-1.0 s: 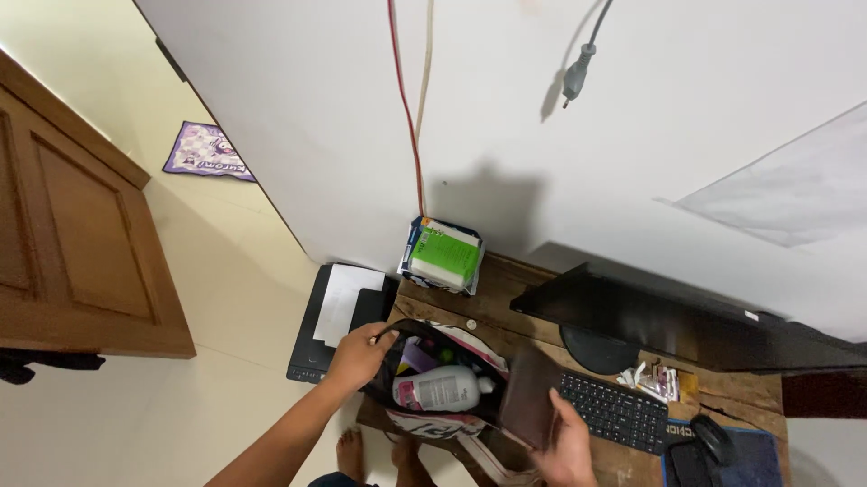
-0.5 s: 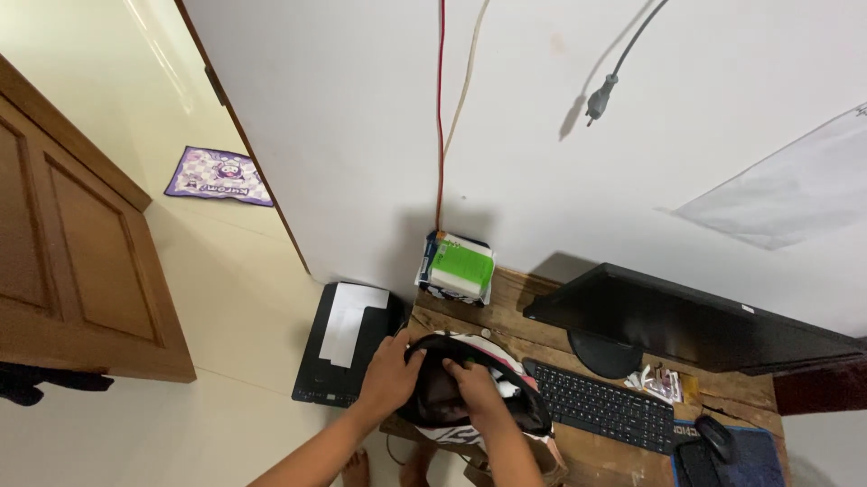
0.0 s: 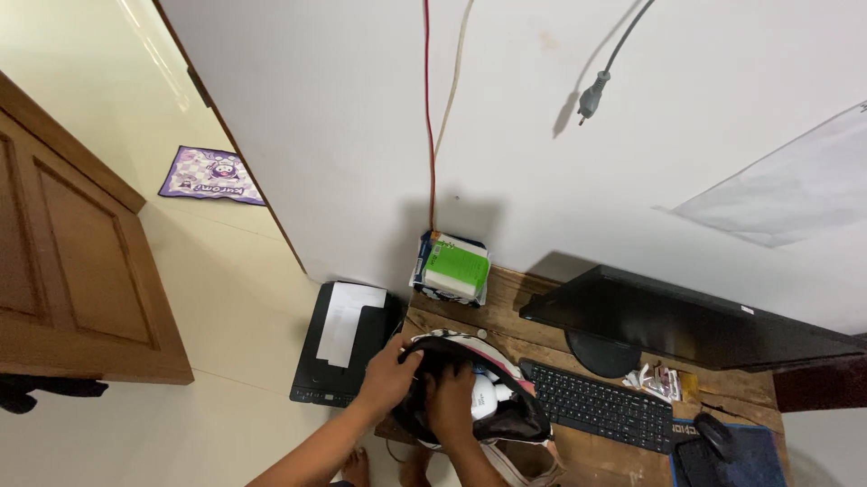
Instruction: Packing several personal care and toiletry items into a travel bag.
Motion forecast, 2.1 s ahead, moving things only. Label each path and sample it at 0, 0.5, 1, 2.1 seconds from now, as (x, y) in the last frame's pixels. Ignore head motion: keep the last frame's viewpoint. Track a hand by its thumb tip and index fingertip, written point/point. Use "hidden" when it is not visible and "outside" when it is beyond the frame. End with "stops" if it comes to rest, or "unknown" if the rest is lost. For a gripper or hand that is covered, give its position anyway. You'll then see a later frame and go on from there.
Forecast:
brown leather wallet: (424, 388) (445, 374) stops
patterned travel bag with black lining: (466, 390) (464, 392) (487, 380) (467, 374)
left hand: (419, 352)/(414, 346) (413, 354)/(403, 364) (441, 309)/(431, 302) (418, 344)/(401, 304)
right hand: (430, 375)/(444, 359) (526, 423)/(556, 408) (556, 404)/(554, 408) (474, 276)/(499, 279)

